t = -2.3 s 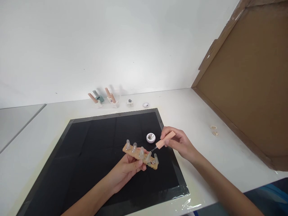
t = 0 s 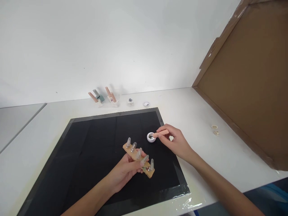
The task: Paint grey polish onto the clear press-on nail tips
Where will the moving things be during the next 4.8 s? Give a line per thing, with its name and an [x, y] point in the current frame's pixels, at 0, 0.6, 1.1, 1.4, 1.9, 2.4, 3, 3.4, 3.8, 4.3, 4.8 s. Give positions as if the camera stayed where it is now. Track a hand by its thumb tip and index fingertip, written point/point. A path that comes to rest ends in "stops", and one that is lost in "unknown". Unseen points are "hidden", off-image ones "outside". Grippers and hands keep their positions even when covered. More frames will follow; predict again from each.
peach-handled polish brush: [160, 134] [160, 133] [159, 133] [160, 133] [165, 137] [158, 152] [159, 156] [157, 155] [159, 153] [157, 154] [157, 155]
right hand: [159, 134]/[157, 137] [158, 133]/[156, 135] [157, 133]/[156, 134] [158, 133]/[156, 138] [165, 138]/[163, 137] [156, 154]/[155, 155] [157, 158]/[156, 160] [156, 156]/[156, 160] [156, 155]/[155, 158] stops

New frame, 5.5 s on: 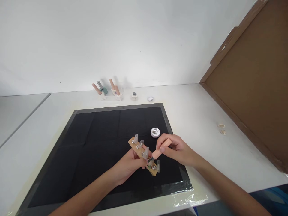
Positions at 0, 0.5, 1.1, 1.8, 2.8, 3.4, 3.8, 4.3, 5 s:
wooden nail tip holder: [144, 157] [143, 156] [143, 156] [140, 152] [140, 160] stops
peach-handled polish brush: [161, 149] [167, 146] [168, 146] [170, 132] [162, 149] [166, 145] [162, 148] [166, 141] [162, 152]
clear nail tip on metal peg: [146, 152] [145, 152] [145, 152] [140, 143] [139, 150] stops
left hand: [153, 164]/[149, 157] [153, 161]/[149, 155] [151, 162]/[149, 156] [143, 151]/[144, 146] [147, 160]/[146, 157] [147, 159]/[146, 157] [148, 160]/[146, 158] [145, 158]/[144, 154] [146, 159]/[145, 155]
right hand: [160, 146]/[159, 150] [164, 145]/[163, 149] [165, 146]/[165, 151] [171, 131]/[167, 132] [164, 151]/[158, 150] [164, 144]/[162, 146] [162, 148]/[158, 150] [168, 143]/[163, 139] [161, 153]/[160, 153]

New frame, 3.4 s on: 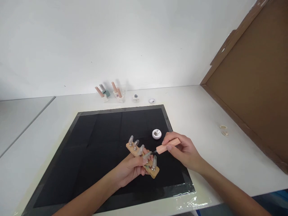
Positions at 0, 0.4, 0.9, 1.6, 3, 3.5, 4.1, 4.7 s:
peach-handled polish brush: [167, 146] [164, 148] [167, 142] [164, 153] [166, 146] [167, 145] [167, 147] [169, 151]
clear nail tip on metal peg: [141, 150] [141, 150] [140, 148] [141, 149] [141, 150] [141, 150] [143, 152] [145, 158]
left hand: [149, 160]/[148, 158] [149, 161]/[148, 159] [147, 159]/[146, 155] [148, 160]/[147, 156] [149, 159]/[147, 158] [149, 160]/[147, 157] [152, 161]/[150, 160] [154, 165]/[151, 162]
right hand: [165, 144]/[164, 147] [163, 149]/[160, 150] [169, 144]/[164, 140] [163, 154]/[161, 154] [165, 144]/[166, 147] [165, 142]/[167, 146] [165, 143]/[166, 146] [166, 149]/[167, 151]

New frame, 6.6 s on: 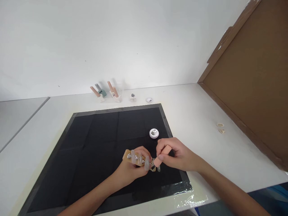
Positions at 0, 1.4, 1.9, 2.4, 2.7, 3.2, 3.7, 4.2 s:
peach-handled polish brush: [162, 155] [162, 154] [161, 152] [162, 139] [161, 146] [163, 145] [160, 151] [162, 144]
clear nail tip on metal peg: [147, 163] [147, 163] [143, 157] [141, 154] [141, 154] [141, 155] [142, 156] [144, 159]
left hand: [150, 166]/[150, 167] [151, 166]/[151, 167] [151, 162]/[148, 161] [150, 159]/[147, 158] [149, 160]/[146, 158] [149, 160]/[147, 159] [150, 161]/[147, 161] [151, 164]/[148, 162]
right hand: [158, 154]/[160, 157] [156, 153]/[160, 157] [158, 151]/[158, 154] [161, 137]/[160, 141] [160, 144]/[159, 147] [161, 145]/[159, 147] [158, 152]/[157, 153] [158, 144]/[159, 148]

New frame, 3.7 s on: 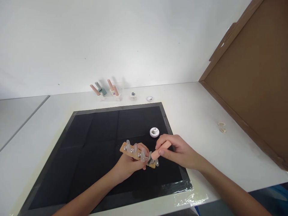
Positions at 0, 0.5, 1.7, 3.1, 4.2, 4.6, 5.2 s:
wooden nail tip holder: [138, 155] [139, 157] [138, 155] [139, 158] [132, 148] [132, 150] [141, 138]
peach-handled polish brush: [161, 150] [163, 143] [162, 153] [165, 142] [161, 130] [156, 136] [171, 132]
clear nail tip on metal peg: [143, 155] [144, 158] [140, 152] [137, 151] [132, 148] [132, 145] [138, 136]
left hand: [151, 160]/[148, 160] [151, 163]/[148, 160] [149, 159]/[147, 158] [147, 160]/[145, 158] [144, 151]/[142, 146] [142, 153]/[143, 143] [133, 148]/[129, 150]
right hand: [158, 150]/[158, 152] [159, 142]/[159, 147] [161, 153]/[158, 153] [164, 139]/[162, 142] [158, 137]/[156, 135] [151, 158]/[154, 142] [160, 147]/[169, 138]

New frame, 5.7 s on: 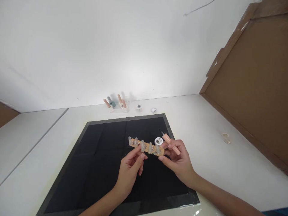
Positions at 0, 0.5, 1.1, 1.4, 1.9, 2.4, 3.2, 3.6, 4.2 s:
wooden nail tip holder: [146, 148] [142, 153] [142, 150] [139, 155] stops
peach-handled polish brush: [171, 144] [165, 152] [162, 143] [158, 148] [170, 136] [166, 134] [168, 132] [167, 139] [164, 140]
small white polish dish: [159, 142] [159, 142] [159, 142] [159, 142] [159, 142] [161, 147] stops
clear nail tip on metal peg: [143, 146] [139, 154] [144, 160] [161, 193] [163, 193] [161, 189] [161, 186] stops
left hand: [144, 153]/[143, 144] [140, 153]/[142, 151] [145, 159]/[148, 161] [161, 191]/[165, 192] [164, 192]/[167, 195] [164, 189]/[164, 192] stops
right hand: [162, 157]/[169, 150] [156, 167]/[163, 158] [155, 154]/[161, 148] [151, 162]/[155, 155] [166, 141]/[165, 140] [166, 139]/[162, 137] [167, 135]/[164, 134] [165, 140]/[164, 145] [163, 141]/[161, 143]

